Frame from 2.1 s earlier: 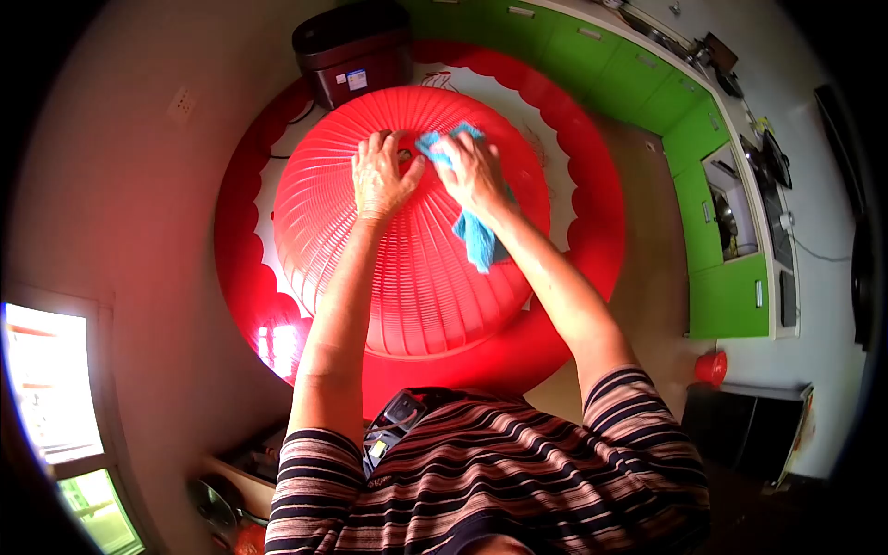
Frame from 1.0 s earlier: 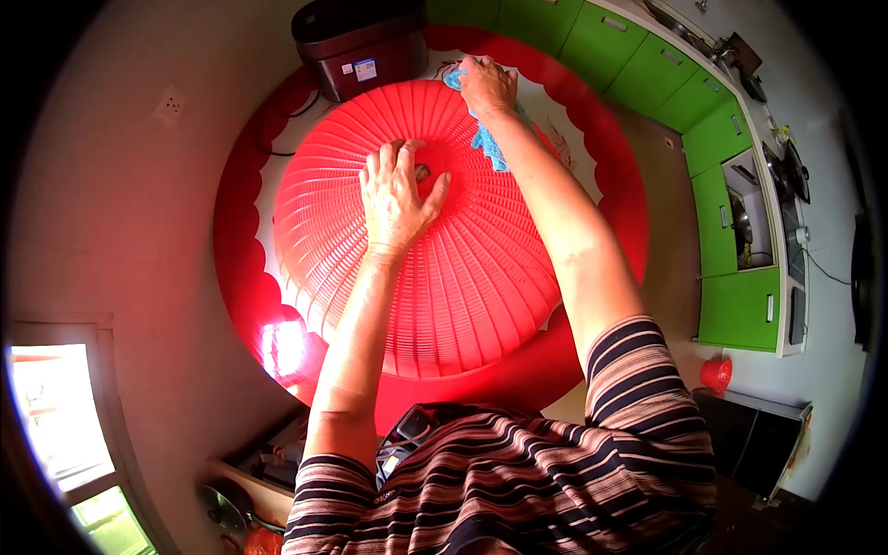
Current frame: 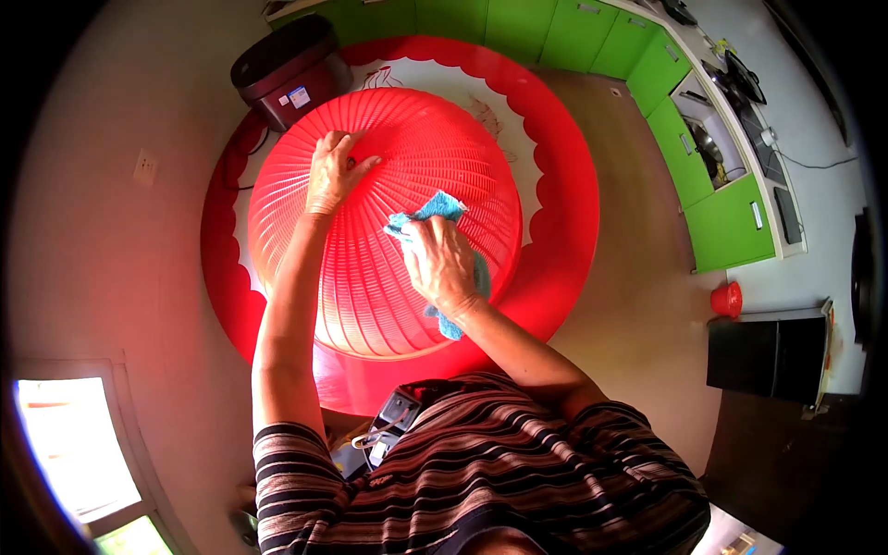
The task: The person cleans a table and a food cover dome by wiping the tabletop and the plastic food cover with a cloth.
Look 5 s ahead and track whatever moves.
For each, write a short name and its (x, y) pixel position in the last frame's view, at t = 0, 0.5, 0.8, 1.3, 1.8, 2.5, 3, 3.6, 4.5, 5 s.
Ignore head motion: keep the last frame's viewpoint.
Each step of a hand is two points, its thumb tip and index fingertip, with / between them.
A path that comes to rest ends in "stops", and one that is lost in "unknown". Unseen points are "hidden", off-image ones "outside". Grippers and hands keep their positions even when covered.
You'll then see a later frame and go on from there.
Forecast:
blue cleaning cloth: (438, 236) (430, 199) (393, 134) (431, 141) (426, 254) (367, 134) (386, 154) (452, 246) (329, 146) (439, 206)
red plastic food cover dome: (383, 216) (379, 207) (368, 199) (377, 208) (386, 219) (359, 210) (362, 220) (369, 221) (330, 218) (359, 226)
left hand: (378, 161)/(362, 133) (362, 168)/(351, 157) (362, 169)/(350, 155) (345, 159)/(335, 153) (347, 146)/(340, 146) (352, 163)/(340, 162) (351, 162)/(341, 156) (338, 166)/(343, 156) (339, 169)/(324, 152) (298, 171)/(293, 158)
right hand: (407, 244)/(413, 230) (393, 161)/(388, 148) (362, 90)/(360, 87) (408, 103)/(407, 87) (417, 253)/(414, 234) (340, 99)/(338, 90) (362, 127)/(359, 113) (436, 220)/(424, 208) (300, 149)/(288, 148) (410, 191)/(400, 182)

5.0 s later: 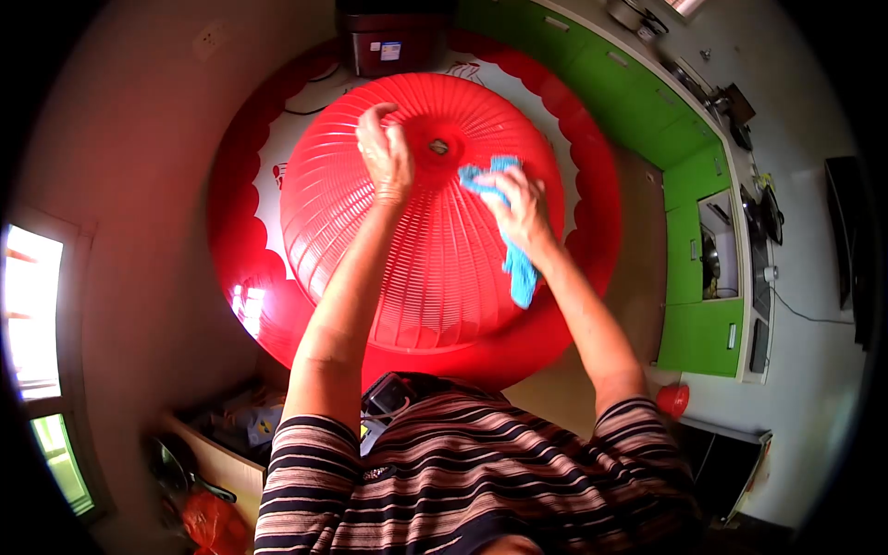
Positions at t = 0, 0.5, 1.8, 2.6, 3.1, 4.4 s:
blue cleaning cloth: (508, 222) (487, 206) (505, 221) (499, 166) (502, 267) (523, 174)
red plastic food cover dome: (423, 205) (422, 201) (438, 198) (433, 197) (445, 212) (438, 203)
left hand: (390, 123)/(389, 108) (368, 115)/(379, 110) (456, 152)/(432, 129) (453, 153)/(434, 130) stops
right hand: (487, 196)/(483, 183) (463, 157)/(464, 145) (489, 163)/(490, 151) (474, 119)/(477, 109) (482, 249)/(491, 239) (520, 123)/(527, 121)

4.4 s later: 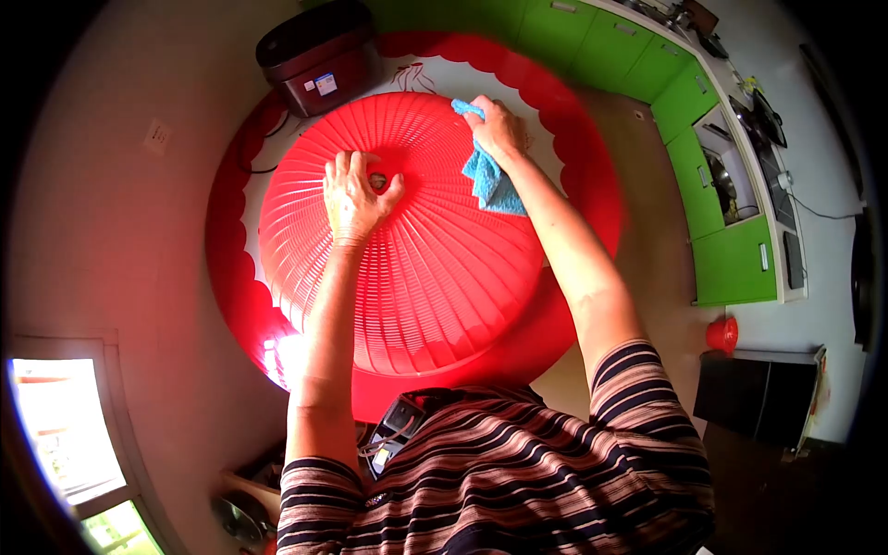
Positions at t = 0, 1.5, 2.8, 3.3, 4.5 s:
blue cleaning cloth: (486, 164) (404, 118) (467, 260) (426, 147) (447, 260)
red plastic food cover dome: (400, 228) (354, 234) (395, 236) (381, 225) (388, 241)
left hand: (397, 178)/(373, 161) (384, 179)/(363, 167) (375, 174)/(367, 164) (371, 176)/(366, 162) (301, 169)/(322, 145)
right hand: (465, 113)/(472, 107) (371, 90)/(374, 78) (423, 211)/(423, 198) (395, 98)/(401, 87) (388, 240)/(383, 234)

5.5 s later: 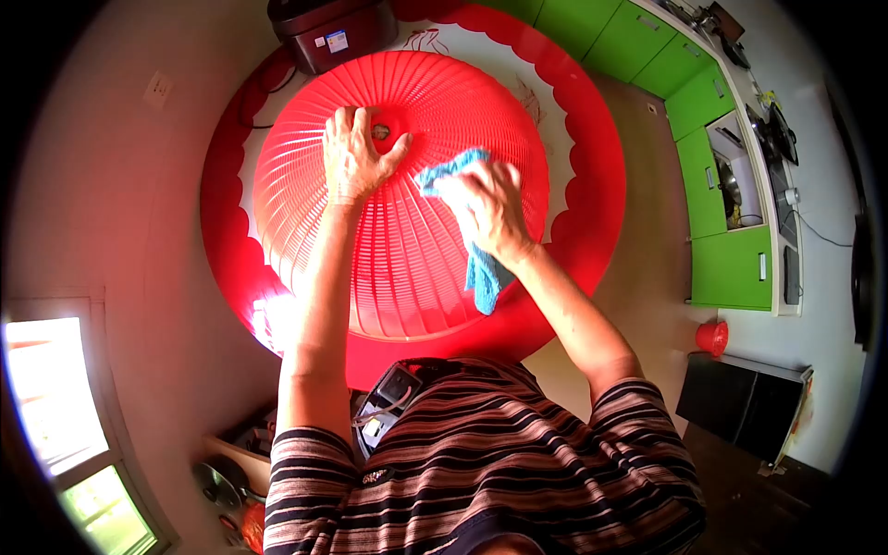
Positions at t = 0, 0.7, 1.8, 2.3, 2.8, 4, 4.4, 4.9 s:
blue cleaning cloth: (472, 222) (484, 102) (497, 259) (490, 120) (539, 186) (486, 81) (512, 137) (502, 203)
red plastic food cover dome: (400, 189) (400, 173) (418, 194) (421, 176) (426, 178) (410, 170) (410, 182) (410, 184)
left hand: (406, 136)/(373, 111) (400, 135)/(374, 113) (388, 137)/(370, 123) (391, 139)/(374, 126) (402, 124)/(384, 113) (393, 123)/(380, 112) (392, 122)/(381, 112) (398, 133)/(393, 121)
right hand: (449, 199)/(443, 186) (477, 57)/(484, 56) (490, 256)/(488, 246) (482, 72)/(477, 73) (545, 146)/(549, 143) (471, 55)/(464, 53) (469, 137)/(470, 125) (457, 213)/(453, 204)

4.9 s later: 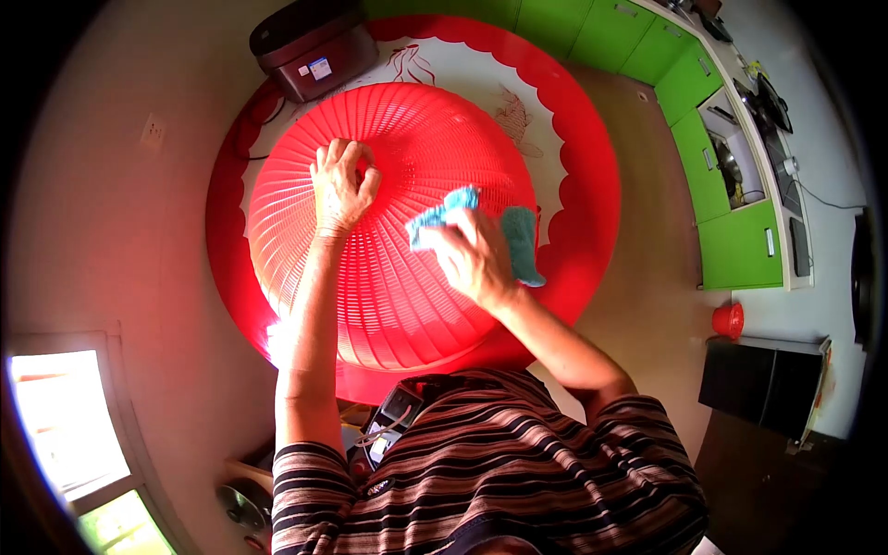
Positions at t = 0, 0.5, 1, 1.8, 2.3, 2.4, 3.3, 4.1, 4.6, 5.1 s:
blue cleaning cloth: (479, 229) (437, 102) (439, 114) (505, 174) (471, 225) (461, 193) (416, 108) (420, 83) (425, 101) (422, 102)
red plastic food cover dome: (391, 219) (374, 208) (379, 218) (397, 225) (385, 208) (381, 203) (368, 203) (356, 201) (365, 210) (360, 211)
left hand: (373, 172)/(367, 161) (363, 173)/(360, 158) (358, 157)/(352, 146) (380, 182)/(334, 172) (364, 161)/(332, 137) (364, 161)/(331, 138) (363, 159)/(330, 141) (356, 168)/(345, 163) (360, 162)/(345, 160) (375, 185)/(370, 157)
right hand: (436, 244)/(431, 237) (375, 83)/(370, 77) (369, 138)/(372, 123) (444, 172)/(451, 161) (417, 229)/(415, 220) (411, 180)/(409, 174) (353, 120)/(346, 116) (356, 79)/(356, 72) (368, 115)/(364, 109) (359, 106)/(356, 101)

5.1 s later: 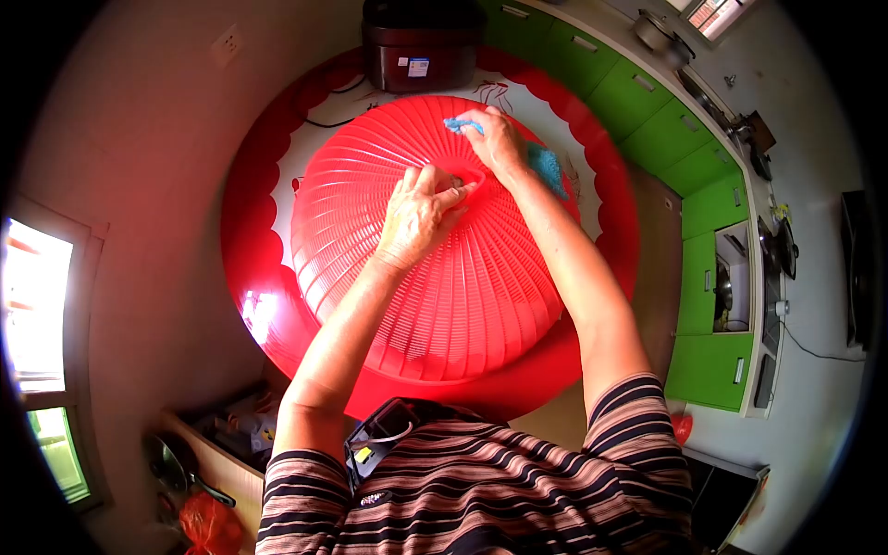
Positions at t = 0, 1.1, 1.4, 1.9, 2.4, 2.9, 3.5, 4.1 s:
blue cleaning cloth: (522, 153) (495, 131) (477, 109) (494, 147) (534, 203) (497, 195) (541, 207) (548, 223)
red plastic food cover dome: (434, 232) (424, 229) (414, 227) (429, 241) (427, 242) (434, 245) (426, 240) (445, 242)
left hand: (459, 213)/(468, 185) (467, 214)/(469, 188) (463, 209)/(464, 192) (460, 204)/(450, 185) (410, 174)/(402, 156) (402, 165)/(402, 154) (416, 176)/(412, 161) (462, 196)/(447, 155)
right hand: (464, 127)/(461, 121) (422, 118)/(417, 112) (409, 100)/(408, 95) (456, 166)/(446, 160) (486, 202)/(483, 191) (435, 211)/(430, 204) (495, 181)/(502, 174) (496, 213)/(503, 208)

